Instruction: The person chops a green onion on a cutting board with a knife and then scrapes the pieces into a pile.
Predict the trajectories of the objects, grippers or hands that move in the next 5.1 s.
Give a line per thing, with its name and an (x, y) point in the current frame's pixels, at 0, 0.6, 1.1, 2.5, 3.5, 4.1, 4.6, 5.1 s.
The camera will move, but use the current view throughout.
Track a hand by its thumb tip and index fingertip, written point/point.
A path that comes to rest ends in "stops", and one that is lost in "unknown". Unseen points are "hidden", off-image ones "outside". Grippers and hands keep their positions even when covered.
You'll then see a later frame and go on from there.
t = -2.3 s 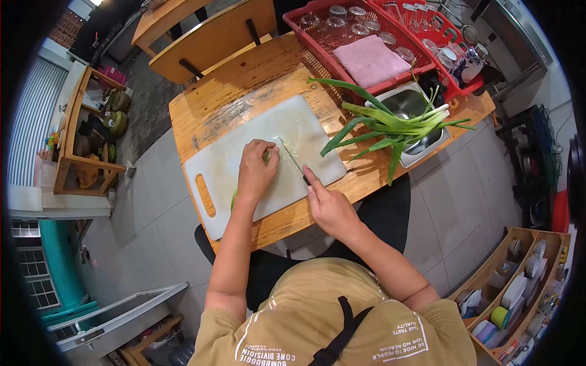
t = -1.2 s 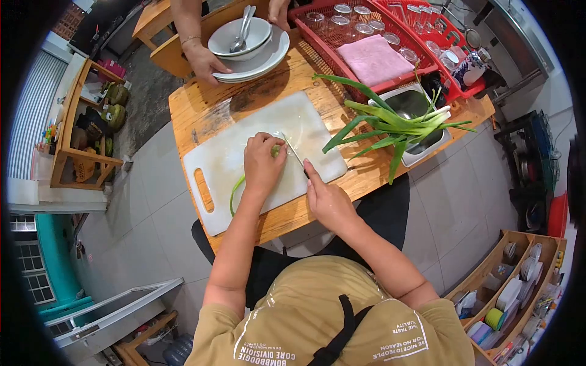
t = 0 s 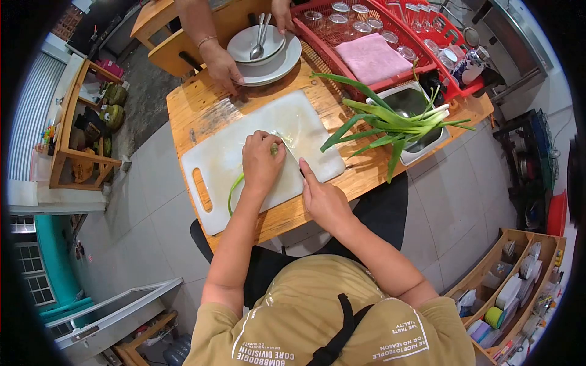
black-handled kitchen knife: (296, 159) (302, 163) (302, 165) (305, 166) (305, 158) (303, 158) (304, 160) (310, 168)
single green onion stalk: (273, 150) (272, 150) (273, 149) (266, 150) (259, 150) (246, 168) (235, 184) (236, 184)
left hand: (281, 143)/(279, 141) (280, 144)/(278, 142) (281, 144)/(279, 141) (276, 140)/(272, 137) (265, 141)/(262, 136) (272, 138)/(279, 133) (277, 156)/(295, 147) (271, 147)/(284, 136)
right hand: (305, 185)/(306, 156) (310, 183)/(310, 159) (310, 188)/(311, 162) (315, 186)/(312, 162) (313, 179)/(312, 154) (312, 175)/(309, 153) (315, 184)/(309, 161) (321, 191)/(318, 165)

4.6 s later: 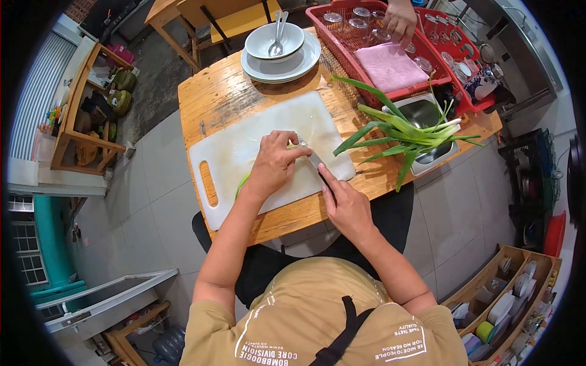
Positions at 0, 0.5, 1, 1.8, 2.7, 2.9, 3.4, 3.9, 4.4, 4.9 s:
black-handled kitchen knife: (316, 162) (322, 171) (326, 168) (328, 171) (317, 175) (312, 175) stops
single green onion stalk: (244, 181) (245, 181) (246, 180) (243, 184) (273, 153) stops
left hand: (289, 156)/(309, 148) (284, 146)/(298, 136) (293, 163)/(315, 152) (295, 143)/(294, 140) (283, 150)/(279, 142) (286, 148)/(283, 142) stops
right hand: (325, 188)/(321, 164) (331, 194)/(330, 169) (338, 178)/(328, 169) (340, 187)/(333, 176) (327, 195)/(326, 174) (321, 195)/(320, 174) (314, 192)/(313, 170) (314, 192)/(312, 168) (312, 196)/(312, 171) (319, 195)/(318, 170)

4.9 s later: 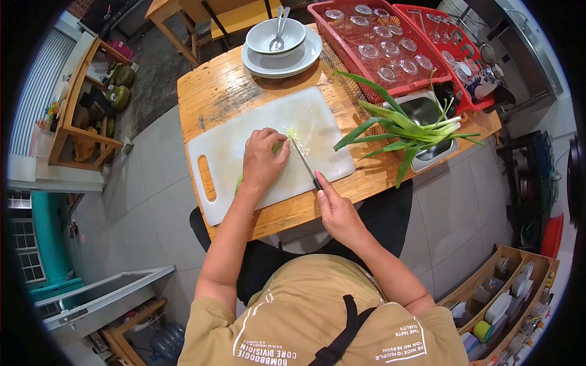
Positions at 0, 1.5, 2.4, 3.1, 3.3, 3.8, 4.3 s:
black-handled kitchen knife: (309, 170) (299, 163) (306, 167) (310, 165) (310, 166) (304, 167) (305, 170)
right hand: (319, 190)/(318, 165) (305, 185)/(306, 157) (314, 189)/(315, 164) (318, 184)/(317, 162) (318, 186)/(317, 164) (312, 184)/(311, 160) (312, 190)/(313, 165)

